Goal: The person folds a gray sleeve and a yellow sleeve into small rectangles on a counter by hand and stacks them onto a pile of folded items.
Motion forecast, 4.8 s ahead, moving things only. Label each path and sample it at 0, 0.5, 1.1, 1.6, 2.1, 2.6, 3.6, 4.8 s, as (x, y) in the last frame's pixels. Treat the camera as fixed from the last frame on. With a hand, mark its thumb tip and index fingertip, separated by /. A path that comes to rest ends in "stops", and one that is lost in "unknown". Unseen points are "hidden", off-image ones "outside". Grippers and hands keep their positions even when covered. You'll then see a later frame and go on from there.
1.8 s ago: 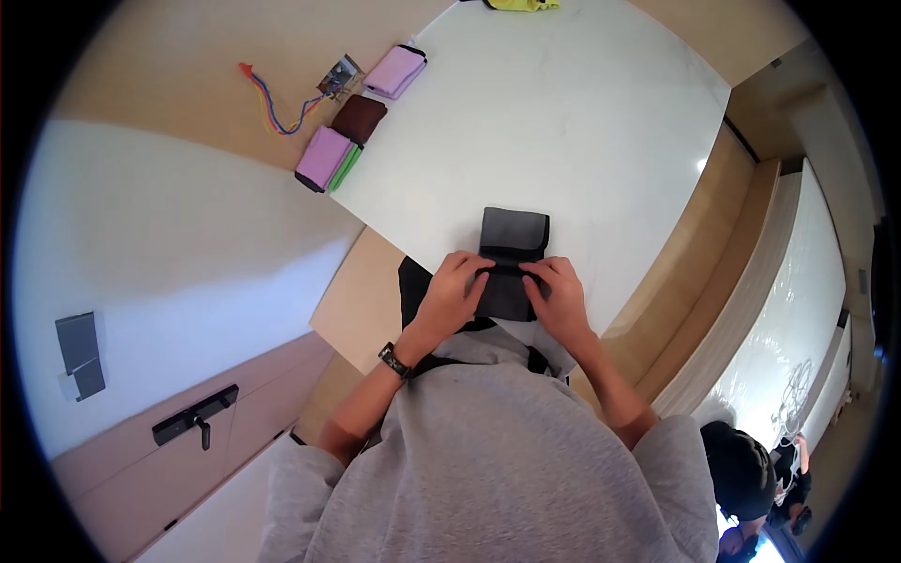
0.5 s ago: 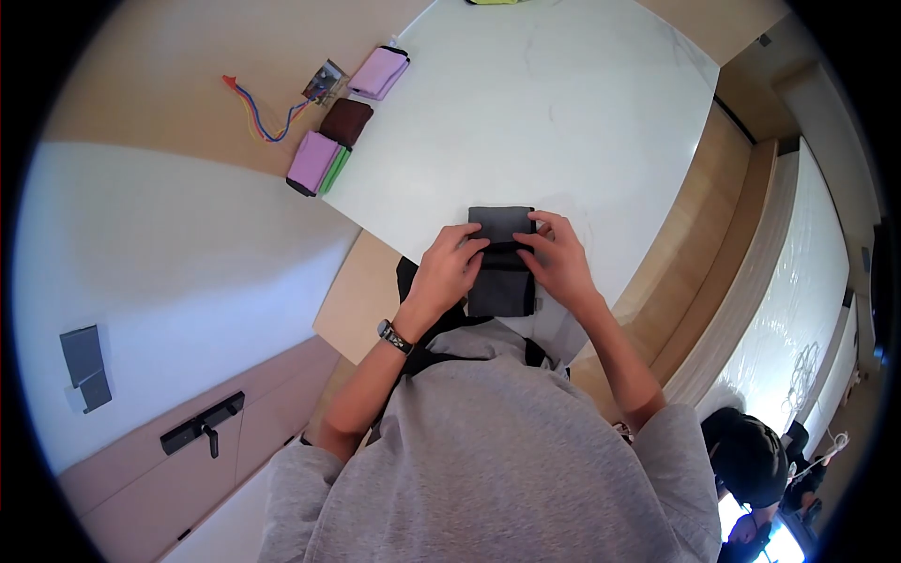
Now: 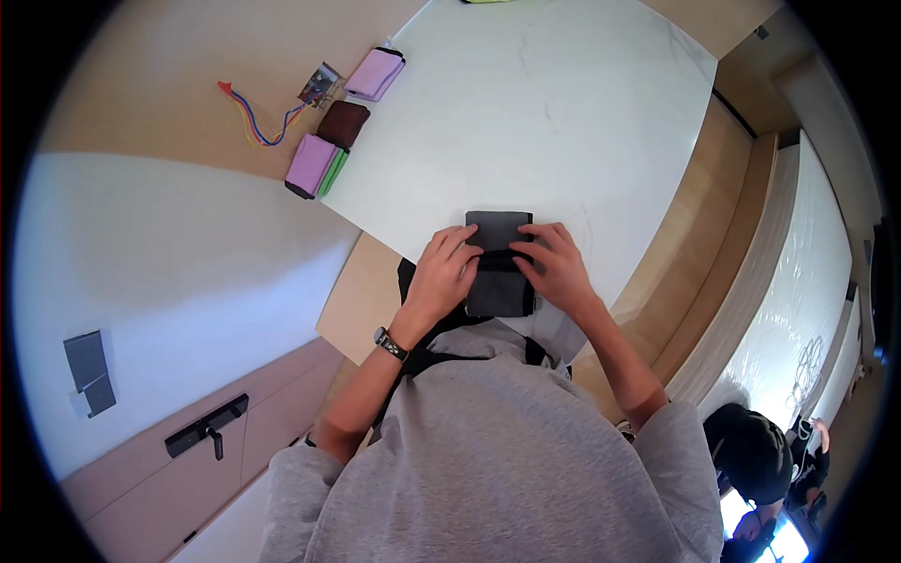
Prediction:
gray cloth sleeve with black trim: (500, 263) (501, 265) (501, 265) (499, 267) (506, 233) stops
left hand: (474, 261)/(477, 251) (476, 260)/(476, 253) (479, 277)/(486, 235) (470, 294)/(468, 266) (480, 259)/(474, 243) (479, 272)/(471, 257) (476, 262)/(468, 249) (475, 182)/(473, 192)
right hand: (520, 261)/(516, 247) (519, 267)/(517, 255) (520, 270)/(515, 235) (516, 307)/(520, 271) (526, 264)/(533, 235) (533, 269)/(539, 244) (540, 259)/(550, 240) (530, 189)/(536, 193)

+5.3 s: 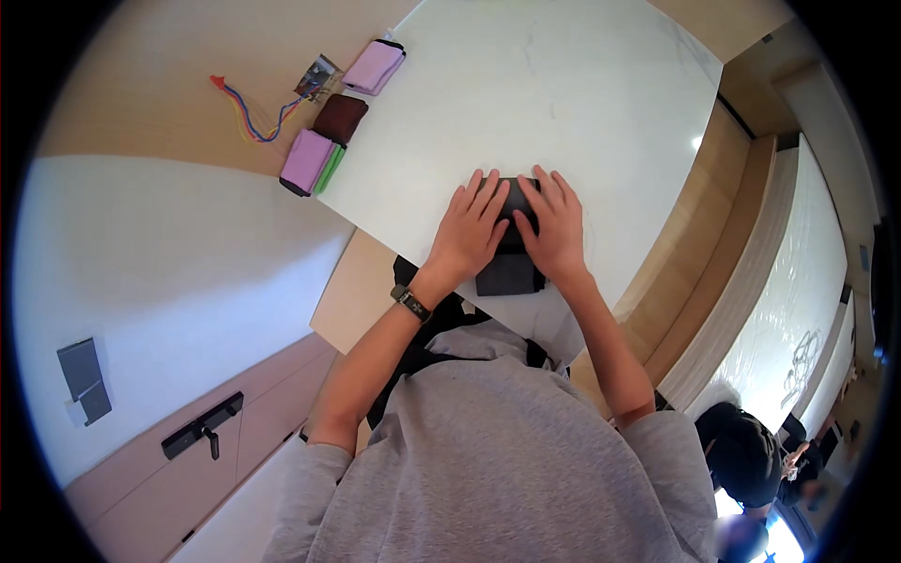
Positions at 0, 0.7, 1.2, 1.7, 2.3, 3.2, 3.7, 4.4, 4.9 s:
gray cloth sleeve with black trim: (510, 239) (508, 235) (506, 231) (505, 226) (504, 227) (505, 217) (505, 216) (516, 234) (513, 237)
left hand: (500, 219)/(504, 182) (490, 297)/(500, 246) (472, 284)/(497, 245) (475, 266)/(488, 239) (486, 250)/(479, 236) (485, 189)/(482, 186) (486, 191)/(483, 186) (518, 211)/(512, 202) (509, 224)/(508, 204)
right hand: (522, 210)/(527, 180) (539, 291)/(525, 258) (531, 277)/(527, 257) (547, 270)/(525, 241) (530, 265)/(533, 239) (526, 199)/(532, 196) (525, 191)/(536, 185) (548, 229)/(554, 213) (545, 227)/(549, 221)

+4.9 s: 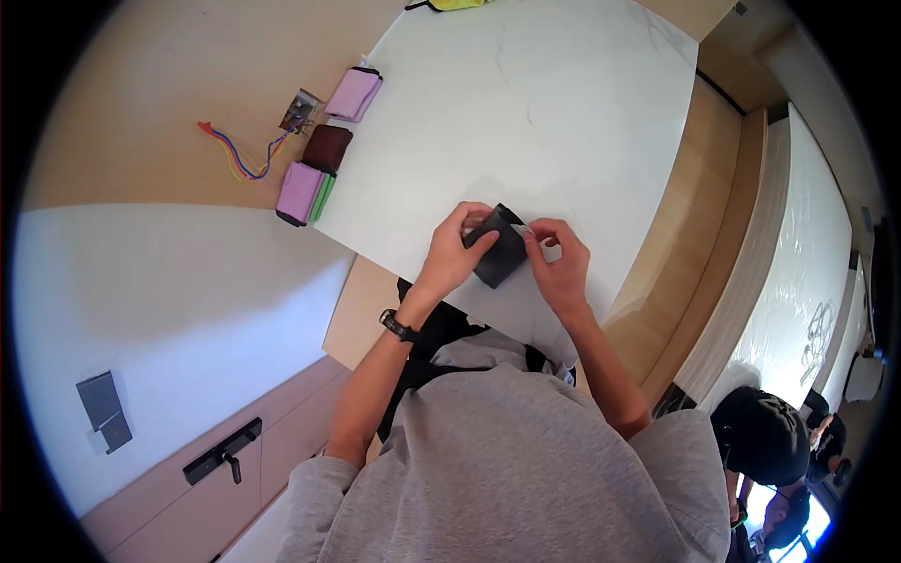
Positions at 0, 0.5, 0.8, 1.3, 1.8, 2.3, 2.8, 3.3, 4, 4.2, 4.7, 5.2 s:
gray cloth sleeve with black trim: (500, 246) (501, 251) (499, 252) (495, 253) (496, 256) (496, 255) (498, 251) (499, 254) (504, 238) (510, 213) (505, 225) (494, 231)
left hand: (496, 234)/(492, 214) (499, 225)/(504, 213) (498, 226)/(501, 216) (497, 227)/(502, 216) (501, 222)/(505, 217) (507, 230)/(503, 225) (506, 220)/(506, 209) (508, 223)/(507, 214) (499, 238)/(506, 211) (486, 245)/(499, 221) (475, 214)/(474, 190) (483, 218)/(476, 196)
right hand: (529, 233)/(533, 227) (520, 224)/(522, 216) (514, 234)/(519, 223) (511, 237)/(517, 227) (512, 236)/(521, 226) (510, 237)/(518, 227) (517, 231)/(522, 218) (518, 234)/(526, 222) (514, 249)/(518, 225) (524, 242)/(520, 222) (526, 240)/(536, 202) (504, 224)/(519, 185)

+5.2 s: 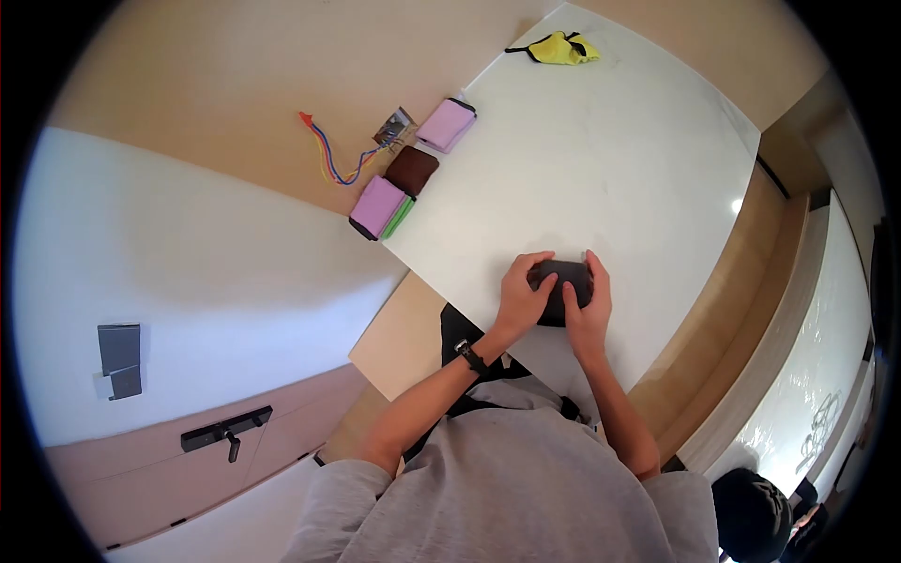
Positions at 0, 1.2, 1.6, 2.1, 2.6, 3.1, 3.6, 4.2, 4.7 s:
gray cloth sleeve with black trim: (559, 289) (560, 315) (549, 296) (540, 288) (496, 256) (369, 202) stops
yellow cloth sleeve with gray back: (562, 49) (562, 49) (562, 49) (562, 49) (562, 49) (562, 49) (562, 49) (556, 43) (523, 168)
left hand: (550, 274)/(548, 252) (551, 307)/(542, 285) (528, 268)/(539, 267) (513, 260)/(526, 259) (465, 244)/(473, 237) (343, 211)/(352, 206) (349, 223)/(345, 220) (371, 287)/(376, 286) (441, 251)/(437, 233)
right hand: (569, 284)/(590, 252) (575, 305)/(587, 275) (564, 297)/(572, 273) (566, 274)/(564, 257) (512, 250)/(507, 253) (386, 196)/(393, 185) (400, 192)/(402, 176) (552, 64)/(565, 42) (541, 164)/(530, 171)

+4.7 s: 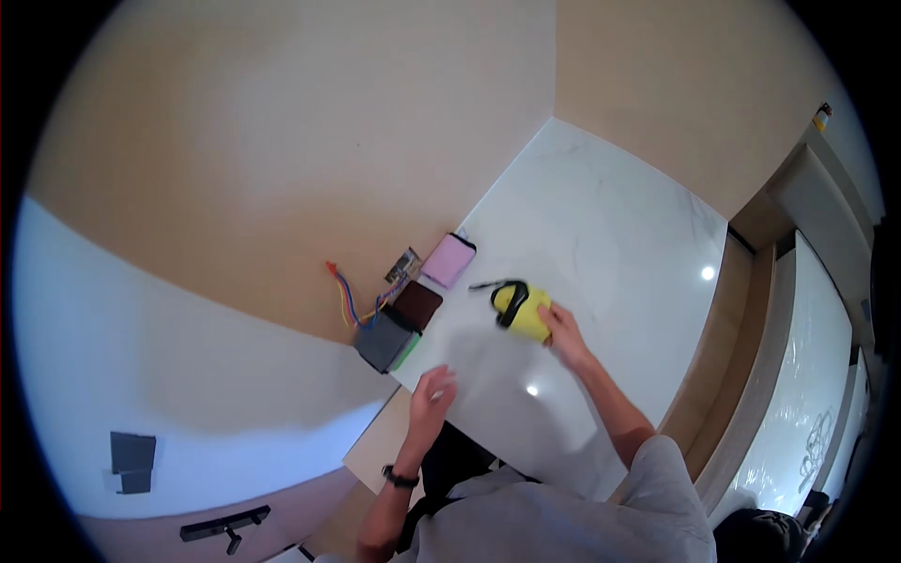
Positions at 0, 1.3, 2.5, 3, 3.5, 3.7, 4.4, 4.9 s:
yellow cloth sleeve with gray back: (524, 310) (550, 448) (550, 471) (553, 447) (606, 377) (577, 391) (610, 367) (576, 432)
left hand: (453, 388)/(447, 370) (528, 461)/(531, 453) (537, 454)/(539, 459) (529, 434)/(521, 439) (519, 401)/(535, 386) (514, 447)/(526, 436) (551, 353)/(556, 336) (521, 477)/(529, 469)
right hand: (539, 304)/(528, 308) (551, 447)/(551, 431) (582, 470)/(577, 463) (604, 435)/(617, 427) (681, 411)/(679, 408) (624, 454)/(617, 452) (705, 369)/(701, 362) (607, 490)/(600, 485)

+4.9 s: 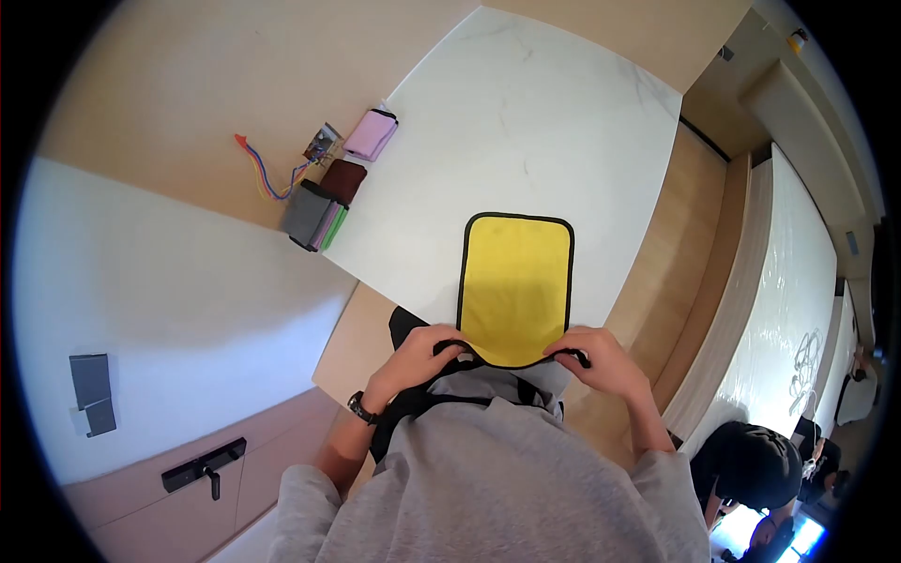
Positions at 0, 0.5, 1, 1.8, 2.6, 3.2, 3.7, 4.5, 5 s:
yellow cloth sleeve with gray back: (515, 289) (515, 281) (517, 278) (523, 266) (481, 292) (487, 263) (488, 274) (491, 282) (494, 288)
left hand: (458, 346)/(466, 336) (460, 298)/(461, 305) (470, 293)/(469, 285) (518, 300)/(510, 303) (356, 258)/(357, 249) (404, 246)/(402, 237) (405, 298)/(406, 291) (411, 318)/(412, 312) (411, 322)/(413, 317)
right hand: (560, 358)/(550, 351) (570, 297)/(569, 286) (552, 297)/(554, 285) (530, 311)/(525, 301) (597, 277)/(595, 276) (570, 228)/(564, 220) (582, 282)/(572, 266) (581, 302)/(574, 289) (583, 308)/(577, 293)

